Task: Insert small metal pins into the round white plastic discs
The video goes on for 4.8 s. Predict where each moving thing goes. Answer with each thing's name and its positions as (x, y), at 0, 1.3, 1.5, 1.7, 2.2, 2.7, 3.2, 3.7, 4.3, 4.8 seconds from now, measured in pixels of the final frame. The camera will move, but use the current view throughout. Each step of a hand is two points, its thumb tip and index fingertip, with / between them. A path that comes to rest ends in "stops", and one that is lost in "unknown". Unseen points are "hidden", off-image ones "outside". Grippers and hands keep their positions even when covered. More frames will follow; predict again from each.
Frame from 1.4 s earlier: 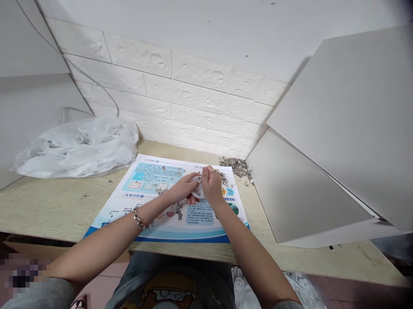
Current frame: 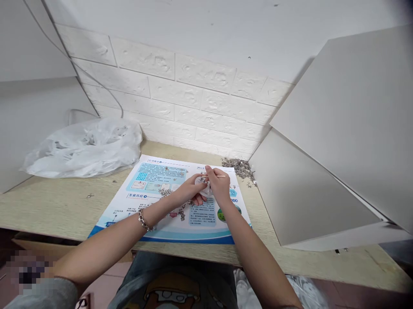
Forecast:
left hand: (208, 184)/(207, 178) (207, 193)/(208, 179) (207, 193)/(209, 179) (207, 193)/(209, 179) (209, 192)/(210, 179) (208, 189)/(209, 180) (207, 189)/(209, 178) stops
right hand: (209, 167)/(207, 179) (210, 169)/(213, 183) (211, 169)/(213, 182) (214, 169)/(215, 182) (214, 168)/(213, 182) (211, 169)/(210, 181) stops

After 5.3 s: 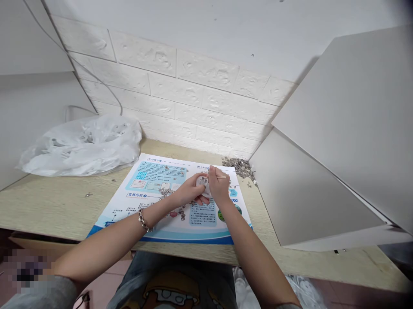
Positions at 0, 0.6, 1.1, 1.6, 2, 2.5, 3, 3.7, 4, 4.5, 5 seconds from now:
round white plastic disc: (203, 185) (202, 185) (203, 185) (202, 184) (202, 176) (205, 175) (197, 170) (194, 176) (194, 176) (194, 169) (197, 172)
thin wooden stick tool: (220, 178) (219, 179) (221, 175) (219, 177) (222, 164) hidden hidden hidden hidden hidden hidden
left hand: (206, 189)/(209, 177) (205, 190)/(208, 177) (206, 189)/(208, 176) (206, 190)/(208, 174) (203, 176)/(204, 169) (204, 182)/(209, 171) (196, 166)/(198, 167) (195, 169)/(198, 173) (195, 171)/(198, 174) (197, 169)/(197, 169) (198, 168)/(198, 172)
right hand: (211, 168)/(212, 181) (210, 168)/(211, 182) (212, 166)/(212, 180) (209, 167)/(212, 181) (219, 163)/(216, 165) (211, 170)/(210, 167) unknown

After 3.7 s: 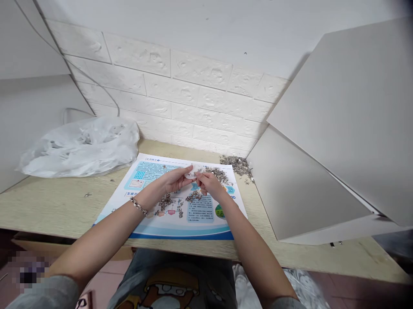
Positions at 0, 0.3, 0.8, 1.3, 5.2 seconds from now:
right hand: (195, 173)/(200, 184) (194, 174)/(200, 186) (194, 172)/(203, 184) (200, 171)/(204, 185) (181, 191)/(182, 195)

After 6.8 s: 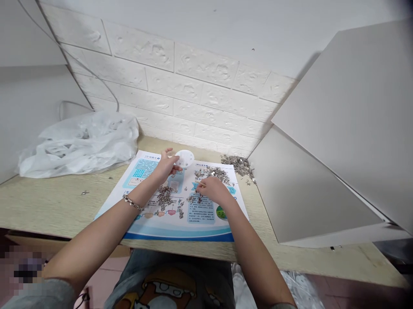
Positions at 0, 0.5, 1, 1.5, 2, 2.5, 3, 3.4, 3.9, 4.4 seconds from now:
round white plastic disc: (185, 160) (186, 166) (196, 172) (196, 178) (197, 179) (197, 179) (197, 179) (197, 179) (195, 179) (199, 184)
left hand: (180, 159)/(175, 152) (183, 162)/(176, 148) (194, 174)/(196, 160) (196, 180)/(201, 168) (199, 181)/(203, 171) (199, 180)/(203, 170) (198, 181)/(202, 168) (199, 172)/(202, 168) (198, 171)/(199, 171) (201, 179)/(199, 181)
right hand: (200, 189)/(205, 195) (204, 173)/(201, 174) (206, 170)/(204, 168) (204, 172)/(199, 168) (202, 173)/(198, 171) (203, 173)/(198, 170) (204, 171)/(202, 175) (203, 171)/(201, 174) (200, 174)/(196, 175) (206, 168)/(205, 177)

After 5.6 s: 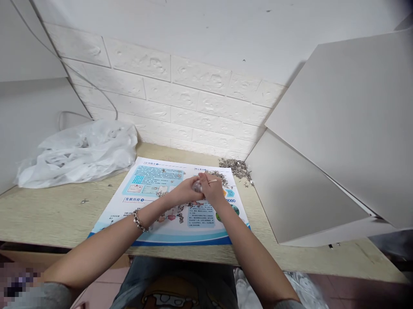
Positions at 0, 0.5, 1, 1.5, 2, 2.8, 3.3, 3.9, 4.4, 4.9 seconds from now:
round white plastic disc: (199, 186) (201, 187) (200, 187) (201, 178) (196, 175) (195, 176) (190, 172) (191, 178) (191, 180) (188, 183)
left hand: (207, 197)/(208, 185) (207, 194)/(207, 182) (206, 193)/(205, 180) (202, 180)/(202, 168) (197, 179)/(202, 170) (195, 179)/(198, 169) (196, 174)/(191, 175) (195, 176)/(197, 174) (194, 181)/(198, 178) (195, 178)/(196, 179)
right hand: (201, 174)/(203, 186) (210, 169)/(207, 182) (208, 171)/(207, 182) (204, 173)/(204, 168) (205, 174)/(203, 173) (199, 178)/(198, 181) (197, 179)/(201, 183) (212, 167)/(212, 178) (205, 173)/(204, 182) (195, 186)/(195, 198)

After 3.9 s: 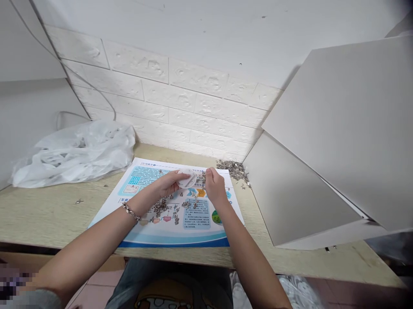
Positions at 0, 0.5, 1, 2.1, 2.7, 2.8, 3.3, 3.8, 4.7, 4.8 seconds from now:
round white plastic disc: (187, 179) (186, 181) (184, 184) (184, 185) (184, 190) (183, 190) (181, 191) (178, 191) (180, 172) (184, 171)
left hand: (191, 177)/(193, 175) (190, 182)/(194, 179) (191, 179)/(192, 180) (193, 181)/(192, 181) (193, 181)/(194, 183) (193, 182)/(194, 183) (192, 185)/(194, 186) (192, 184)/(191, 186) (182, 164)/(185, 161) (184, 164)/(187, 164)
right hand: (208, 169)/(208, 179) (200, 175)/(200, 183) (191, 187)/(190, 199) (189, 190)/(192, 201) (192, 182)/(197, 190) (192, 183)/(198, 192) (190, 186)/(192, 197) (187, 186)/(190, 197) (188, 178)/(191, 188) (186, 179)/(192, 187)

